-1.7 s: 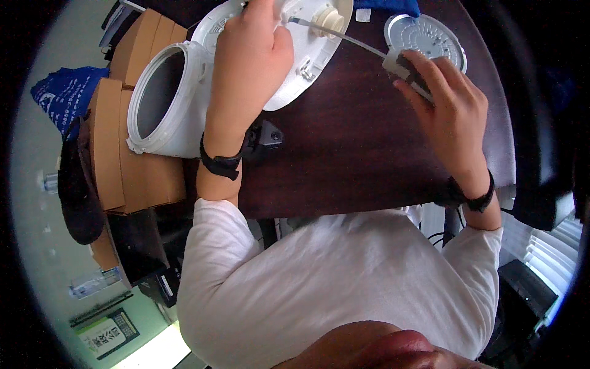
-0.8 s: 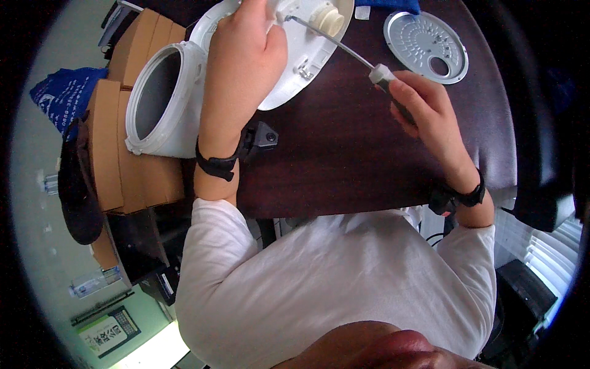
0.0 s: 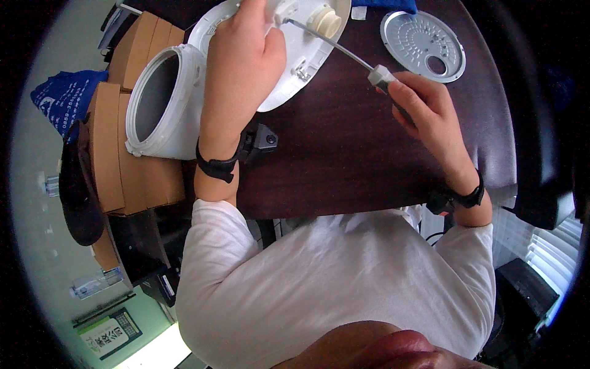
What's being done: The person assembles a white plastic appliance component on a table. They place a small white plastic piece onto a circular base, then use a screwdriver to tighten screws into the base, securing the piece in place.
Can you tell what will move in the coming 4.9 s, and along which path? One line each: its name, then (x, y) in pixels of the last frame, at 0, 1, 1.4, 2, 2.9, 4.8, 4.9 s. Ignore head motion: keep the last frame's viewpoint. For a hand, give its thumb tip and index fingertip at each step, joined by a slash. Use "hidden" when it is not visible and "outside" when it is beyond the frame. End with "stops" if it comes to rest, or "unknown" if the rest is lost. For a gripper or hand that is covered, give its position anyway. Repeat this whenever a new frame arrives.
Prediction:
right hand: (390, 85)/(382, 93) (392, 82)/(384, 94) (387, 86)/(392, 70) (397, 83)/(385, 91) (396, 84)/(375, 109) stops

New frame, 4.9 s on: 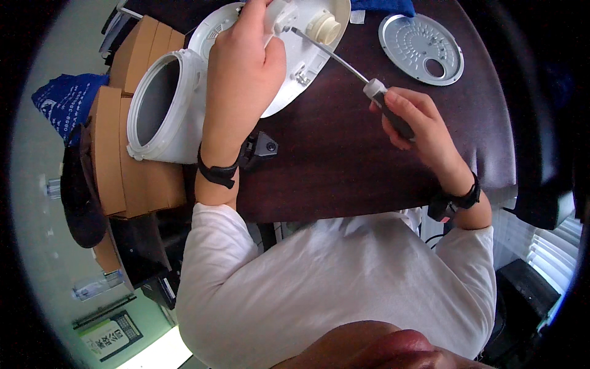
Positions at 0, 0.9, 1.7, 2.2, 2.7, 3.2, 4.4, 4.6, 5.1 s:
screwdriver with gray handle: (373, 89) (372, 89) (373, 88) (371, 91) (368, 92) (395, 67) (318, 39) (322, 41) (437, 23)
white circular plastic base: (287, 48) (287, 47) (287, 47) (287, 47) (287, 48) (290, 49) (275, 48) (275, 50) (264, 51)
left hand: (273, 33)/outside (272, 32)/outside (274, 32)/outside (274, 32)/outside (274, 33)/outside (282, 36)/outside (272, 33)/outside (273, 32)/outside (246, 21)/outside
right hand: (388, 91)/(376, 113) (387, 90)/(370, 110) (389, 91)/(372, 111) (388, 92)/(370, 112) (383, 95)/(367, 114) (402, 85)/(407, 62) (288, 24)/(286, 38) (291, 26)/(290, 38) (416, 24)/(420, 34)

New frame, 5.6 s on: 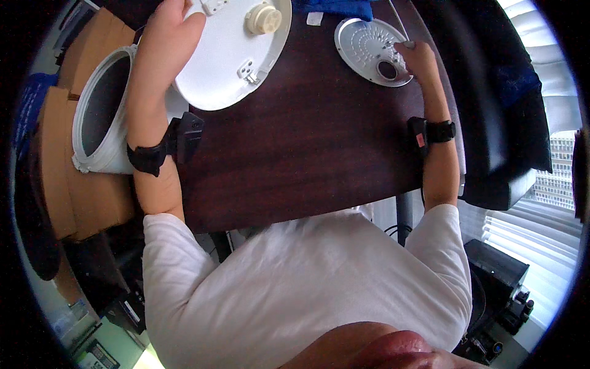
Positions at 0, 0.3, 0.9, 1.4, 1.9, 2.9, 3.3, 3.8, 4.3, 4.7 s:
screwdriver with gray handle: (408, 43) (419, 52) (483, 119) (460, 281) (461, 273) (453, 253) (420, 79) (345, 109) (325, 112) (327, 112)
white circular plastic base: (226, 42) (228, 44) (226, 44) (226, 59) (223, 65) (221, 70) (221, 66) (228, 65) (237, 64) (236, 66)
left hand: (195, 15)/outside (198, 15)/outside (200, 14)/outside (196, 9)/outside (207, 11)/outside (198, 14)/outside (205, 7)/outside (210, 8)/outside stops
right hand: (395, 47)/(403, 53) (403, 53)/(413, 58) (516, 112)/(501, 95) (536, 286)/(532, 294) (535, 273)/(537, 276) (525, 257)/(529, 251) (404, 102)/(381, 92) (347, 121)/(340, 101) (327, 124)/(322, 106) (329, 124)/(324, 106)

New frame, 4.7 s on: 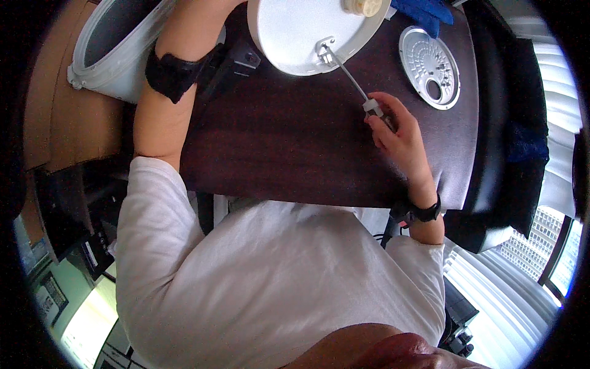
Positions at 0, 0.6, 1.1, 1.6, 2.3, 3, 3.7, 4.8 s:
screwdriver with gray handle: (372, 107) (376, 104) (375, 106) (385, 93) (378, 94) (382, 90) (387, 83) (396, 73)
white circular plastic base: (312, 20) (317, 21) (315, 19) (324, 21) (318, 16) (315, 11) (319, 13) (321, 14)
right hand: (370, 120)/(370, 99) (377, 117)/(379, 95) (387, 111)/(378, 96) (384, 97)/(385, 101) (383, 88)/(374, 104) (394, 101)/(393, 87) (401, 98)/(403, 82) (431, 97)/(433, 84)

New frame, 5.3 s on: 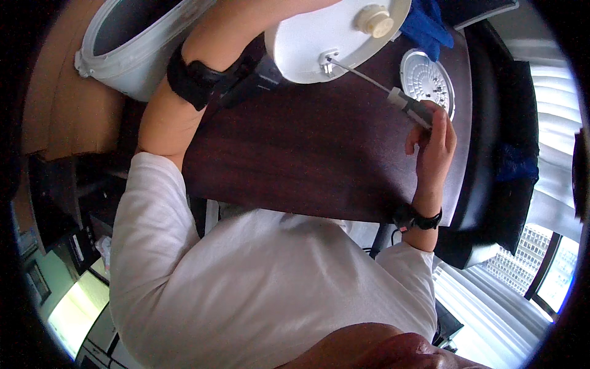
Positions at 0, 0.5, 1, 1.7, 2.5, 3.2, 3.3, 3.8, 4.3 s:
screwdriver with gray handle: (395, 96) (405, 80) (392, 101) (388, 87) (377, 99) (375, 101) (376, 101) (379, 99) (380, 97)
right hand: (440, 110)/(420, 105) (456, 90)/(439, 83) (428, 118)/(418, 107) (406, 104)/(409, 92) (413, 116)/(391, 105) (388, 121)/(388, 110) (383, 123)/(395, 106) (403, 113)/(402, 102) (413, 113)/(404, 101)

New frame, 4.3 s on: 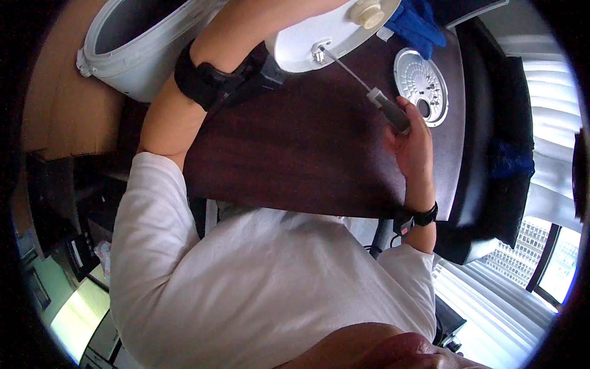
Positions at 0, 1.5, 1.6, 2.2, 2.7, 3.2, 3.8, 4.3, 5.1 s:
screwdriver with gray handle: (375, 96) (360, 108) (361, 108) (353, 112) (356, 110) (368, 98) (374, 93) (379, 89) (361, 95)
right hand: (407, 110)/(399, 99) (370, 121)/(365, 116) (370, 121)/(365, 116) (355, 129)/(364, 118) (373, 119)/(353, 115) (381, 111)/(382, 99) (410, 104)/(393, 102) (413, 103)/(403, 102) (381, 117)/(390, 102)

